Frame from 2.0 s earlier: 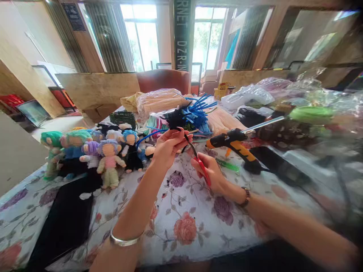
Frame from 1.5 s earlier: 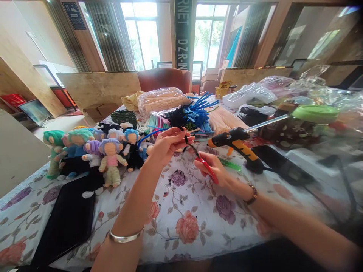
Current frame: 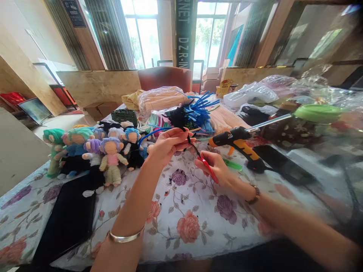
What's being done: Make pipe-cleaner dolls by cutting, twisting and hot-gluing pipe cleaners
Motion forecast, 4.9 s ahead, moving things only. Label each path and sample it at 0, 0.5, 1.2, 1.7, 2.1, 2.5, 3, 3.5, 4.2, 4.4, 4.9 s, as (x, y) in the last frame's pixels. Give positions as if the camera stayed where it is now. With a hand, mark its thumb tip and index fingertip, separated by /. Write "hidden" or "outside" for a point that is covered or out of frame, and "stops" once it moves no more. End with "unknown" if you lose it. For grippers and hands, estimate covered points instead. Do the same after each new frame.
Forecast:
short black pipe cleaner: (188, 136) (186, 129) stops
left hand: (189, 135)/(187, 133) (190, 134)/(188, 132) (193, 134)/(189, 131) (193, 134)/(189, 131) (193, 133)/(191, 132) (195, 134)/(192, 132) (196, 134)/(192, 132) (196, 135)/(192, 133) (191, 132)/(188, 131) stops

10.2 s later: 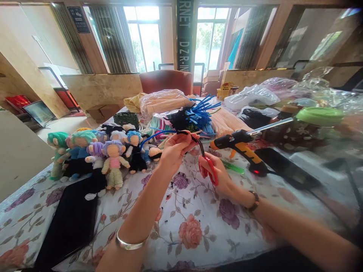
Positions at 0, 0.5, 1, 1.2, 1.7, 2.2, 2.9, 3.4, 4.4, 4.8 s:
short black pipe cleaner: (187, 132) (188, 134) (192, 137) (192, 137) (193, 137) (193, 135) (188, 135) (187, 135) (187, 138) (187, 138)

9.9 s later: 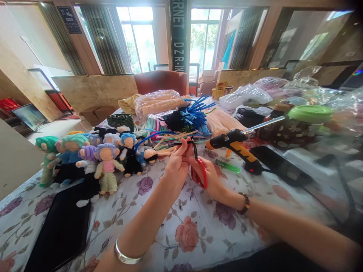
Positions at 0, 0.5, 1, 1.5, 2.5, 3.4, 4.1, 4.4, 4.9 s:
red-handled scissors: (197, 162) (192, 161) (190, 162) (191, 162) (194, 162) (194, 163) (190, 162) stops
short black pipe cleaner: (184, 141) (177, 145) (176, 145) (177, 145) (180, 144) (179, 145) (176, 146) stops
left hand: (183, 142)/(184, 142) (178, 144)/(175, 144) (175, 143)/(174, 144) (177, 143)/(175, 143) (181, 142)/(180, 142) (180, 143)/(179, 143) (176, 144)/(175, 145) stops
right hand: (189, 158)/(198, 170) (187, 158)/(194, 174) (187, 167)/(193, 175) (190, 172)/(194, 177) (188, 159)/(194, 172) (189, 158)/(193, 174) (187, 161)/(192, 175) stops

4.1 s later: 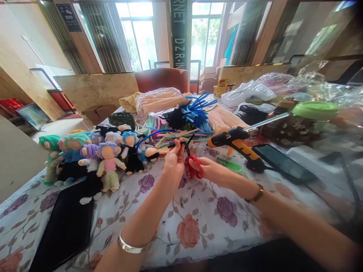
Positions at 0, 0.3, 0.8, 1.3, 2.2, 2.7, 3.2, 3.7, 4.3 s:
short black pipe cleaner: (177, 144) (177, 144) (178, 144) (179, 144) (173, 142) (177, 132) (195, 144) (200, 143) (200, 144)
left hand: (177, 142)/(176, 143) (178, 142)/(176, 142) (178, 142)/(175, 143) (180, 142)/(177, 142) (173, 140)/(171, 141) (184, 134)/(174, 135) (202, 146)/(192, 146) (202, 143)/(199, 147) (196, 145)/(197, 149)
right hand: (188, 159)/(193, 173) (188, 158)/(191, 173) (187, 158)/(190, 173) (189, 169)/(193, 172) (186, 157)/(189, 167) (191, 164)/(195, 163) (201, 140)/(198, 147) (206, 136)/(204, 139) (204, 139)/(203, 142)

